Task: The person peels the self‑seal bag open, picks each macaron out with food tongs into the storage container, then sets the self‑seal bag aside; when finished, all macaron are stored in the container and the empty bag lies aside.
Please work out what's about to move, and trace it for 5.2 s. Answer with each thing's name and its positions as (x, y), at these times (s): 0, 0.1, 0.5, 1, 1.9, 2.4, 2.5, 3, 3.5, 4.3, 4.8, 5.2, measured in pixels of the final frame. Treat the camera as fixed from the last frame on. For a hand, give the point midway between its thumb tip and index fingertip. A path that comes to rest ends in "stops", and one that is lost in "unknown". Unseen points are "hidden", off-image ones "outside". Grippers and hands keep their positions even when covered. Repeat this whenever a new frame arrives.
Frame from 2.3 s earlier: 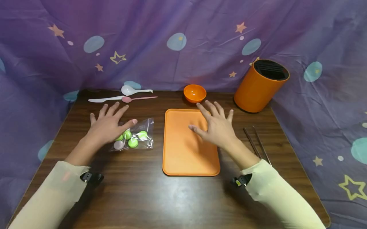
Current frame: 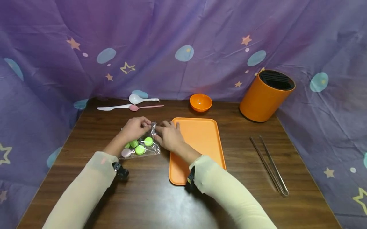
clear self-seal bag: (142, 142) (141, 142) (140, 141) (143, 138) (145, 139) (147, 136) (147, 136) (147, 138) (145, 137) (144, 136) (145, 134) (141, 133)
green macaron: (149, 141) (148, 141) (147, 140) (151, 137) (156, 139) (156, 141) (156, 141) (156, 141) (155, 137) (154, 135) (156, 131) (153, 130)
green macaron: hidden hidden (134, 143) (139, 140) stops
pale pink macaron: hidden hidden hidden (135, 134) (136, 136) hidden hidden hidden (135, 136) (134, 136) (135, 138) (132, 141)
left hand: (157, 125) (156, 124) (154, 123) (151, 119) (150, 120) (153, 124) (154, 126) (154, 126) (151, 125) (150, 121) stops
right hand: (159, 131) (159, 129) (157, 125) (153, 121) (158, 120) (160, 118) (160, 119) (162, 127) (164, 122) (162, 125) (167, 120) (165, 123)

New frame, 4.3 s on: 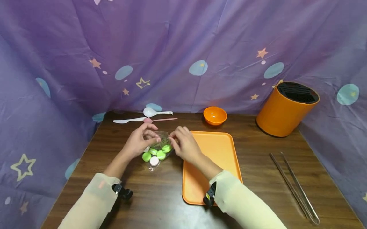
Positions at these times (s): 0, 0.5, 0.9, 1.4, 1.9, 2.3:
pale pink macaron: (147, 149) (148, 151) (145, 153) (144, 154) stops

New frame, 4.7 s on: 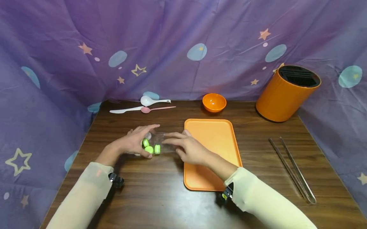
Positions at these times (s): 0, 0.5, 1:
right hand: (174, 144) (202, 136) (248, 135)

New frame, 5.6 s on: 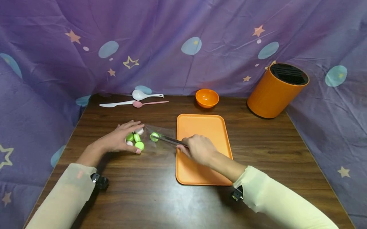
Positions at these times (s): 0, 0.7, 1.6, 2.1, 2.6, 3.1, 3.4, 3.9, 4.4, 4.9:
metal food tongs: (174, 141) (189, 141) (212, 131) (206, 127) (208, 126) (210, 124) (202, 129) (183, 142) (164, 142) (160, 140)
green macaron: (154, 137) (166, 136) (191, 124) (187, 122) stops
right hand: (187, 147) (199, 147) (221, 138) (216, 133) (217, 132) (220, 129) (214, 136) (196, 147) (177, 147) (173, 147)

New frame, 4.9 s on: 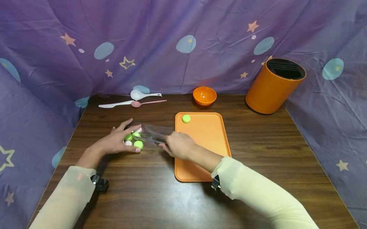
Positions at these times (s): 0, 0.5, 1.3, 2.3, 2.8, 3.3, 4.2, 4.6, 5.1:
metal food tongs: (158, 139) (163, 138) (191, 138) (218, 127) (219, 126) (225, 124) (172, 141) (163, 137) (158, 133)
green macaron: (136, 135) (140, 133) (167, 131) (198, 118) stops
right hand: (171, 145) (176, 144) (202, 144) (227, 134) (229, 133) (232, 130) (189, 146) (179, 141) (172, 137)

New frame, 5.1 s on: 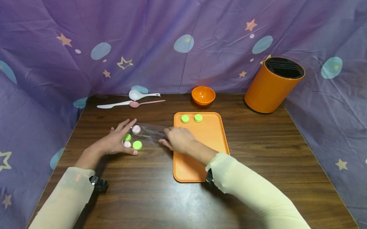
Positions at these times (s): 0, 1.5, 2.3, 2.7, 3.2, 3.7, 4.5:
metal food tongs: (156, 134) (187, 136) (229, 129) (228, 127) (229, 127) (219, 125) (177, 140)
pale pink macaron: (136, 129) (165, 131) (209, 119) (212, 117) stops
right hand: (170, 138) (201, 140) (239, 135) (240, 134) (241, 133) (229, 129) (188, 141)

